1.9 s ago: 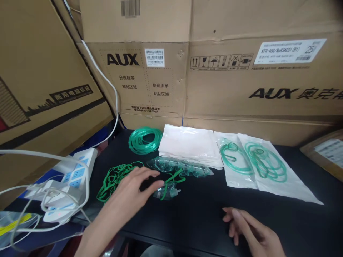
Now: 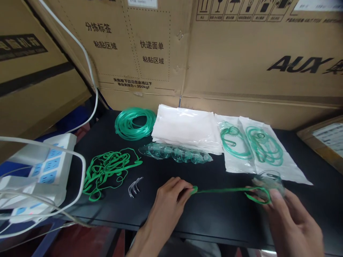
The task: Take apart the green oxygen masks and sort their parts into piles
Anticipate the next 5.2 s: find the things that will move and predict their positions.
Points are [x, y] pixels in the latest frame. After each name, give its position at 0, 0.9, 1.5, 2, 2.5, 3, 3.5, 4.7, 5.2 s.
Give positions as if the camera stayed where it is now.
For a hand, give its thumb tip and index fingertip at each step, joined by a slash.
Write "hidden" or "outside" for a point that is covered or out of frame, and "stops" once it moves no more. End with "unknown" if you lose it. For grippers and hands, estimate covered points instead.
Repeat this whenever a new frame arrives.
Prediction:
clear green oxygen mask: [269, 187] [213, 193] [264, 190] [257, 187] [253, 186] [251, 186] hidden [198, 199] [199, 199]
green elastic strap: [228, 191] [182, 182] [178, 176] [186, 191] [192, 180] [177, 173] [107, 170] hidden hidden
left hand: [192, 189]/[194, 195] [201, 199]/[203, 193] [200, 197]/[200, 200] [187, 196]/[174, 166] [191, 197]/[196, 204] [167, 190]/[174, 191] [105, 169]/[110, 169] [191, 203]/[200, 199] [191, 199]/[190, 195]
right hand: [265, 193]/[262, 182] [208, 199]/[210, 187] [269, 188]/[259, 186] [261, 190]/[252, 186] [257, 190]/[250, 186] [256, 192]/[250, 187] unknown

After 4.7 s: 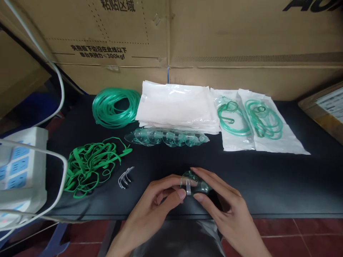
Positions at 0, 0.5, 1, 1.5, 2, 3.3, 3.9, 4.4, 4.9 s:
clear green oxygen mask: [195, 183] [195, 183] [198, 181] [197, 181] [201, 190] [195, 188] [195, 187] [220, 151] [196, 139]
metal nose clip: [188, 187] [189, 188] [192, 182] [192, 186] [187, 192] hidden [129, 179] hidden hidden
left hand: [187, 190]/[196, 184] [187, 185]/[186, 181] [189, 188]/[193, 188] [190, 192]/[193, 190] [188, 200]/[196, 183] [116, 198]/[115, 175] [123, 183]/[131, 170] [174, 156]/[183, 146] [178, 145]/[189, 134]
right hand: [196, 194]/[191, 171] [195, 187]/[186, 174] [196, 185]/[189, 174] [196, 184]/[188, 172] [193, 191]/[192, 177] [199, 193]/[194, 178] [198, 193]/[193, 178] [220, 158]/[219, 145] [207, 141]/[197, 130]

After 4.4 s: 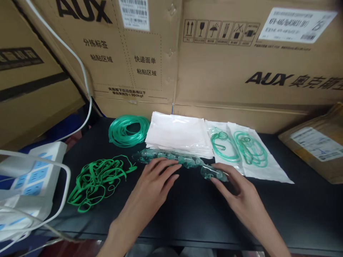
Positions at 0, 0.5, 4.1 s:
clear green oxygen mask: [213, 173] [194, 161] hidden
white and clear packaging pouch: [255, 153] [255, 153] [262, 150]
clear green oxygen mask: [247, 143] [247, 143] [256, 143]
coiled green oxygen tubing: [251, 149] [251, 149] [258, 147]
left hand: [175, 175]/[183, 166] [178, 166]/[188, 156] unknown
right hand: [213, 179]/[213, 168] [202, 164]/[195, 154] [269, 147]/[264, 149]

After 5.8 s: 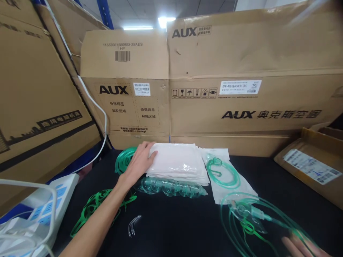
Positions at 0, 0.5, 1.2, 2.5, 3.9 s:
clear green oxygen mask: hidden hidden [189, 211] [190, 253] [155, 225]
coiled green oxygen tubing: hidden hidden [196, 237] [198, 234] [204, 237]
green elastic strap: hidden hidden [188, 219] [184, 248] [165, 205]
left hand: [157, 152]/[158, 145] [171, 166]/[173, 158] [182, 201]/[182, 208] [198, 247]/[195, 241] [198, 231]/[201, 229]

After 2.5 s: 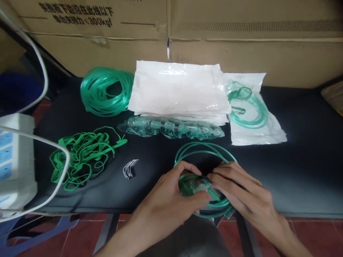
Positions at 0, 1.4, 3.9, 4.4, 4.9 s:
clear green oxygen mask: [193, 186] [152, 167] stops
coiled green oxygen tubing: [206, 178] [216, 182] [229, 191] [142, 114] [101, 88]
green elastic strap: [186, 183] [163, 147] stops
left hand: [207, 191]/[199, 179] [210, 181]/[212, 176] [201, 199]/[198, 188] [71, 98]/[85, 77] [62, 75]/[58, 75]
right hand: [219, 184]/[208, 183] [263, 210]/[250, 202] unknown

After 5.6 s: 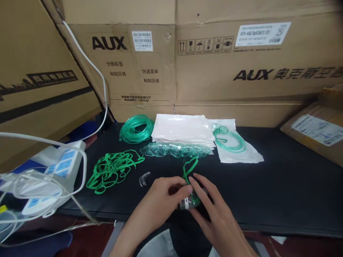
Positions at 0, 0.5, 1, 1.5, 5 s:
clear green oxygen mask: [189, 199] [204, 180] [210, 184] [230, 188] [186, 187]
green elastic strap: [189, 170] [198, 178] [205, 178] [206, 192] [118, 161]
metal nose clip: [186, 203] hidden hidden hidden [185, 184]
left hand: [191, 184]/[188, 197] [201, 188]/[207, 194] [199, 193]/[200, 201] [199, 186]/[200, 175] unknown
right hand: [195, 202]/[189, 180] [202, 179]/[196, 171] [203, 183]/[201, 176] [228, 172]/[223, 169] [189, 196]/[183, 169]

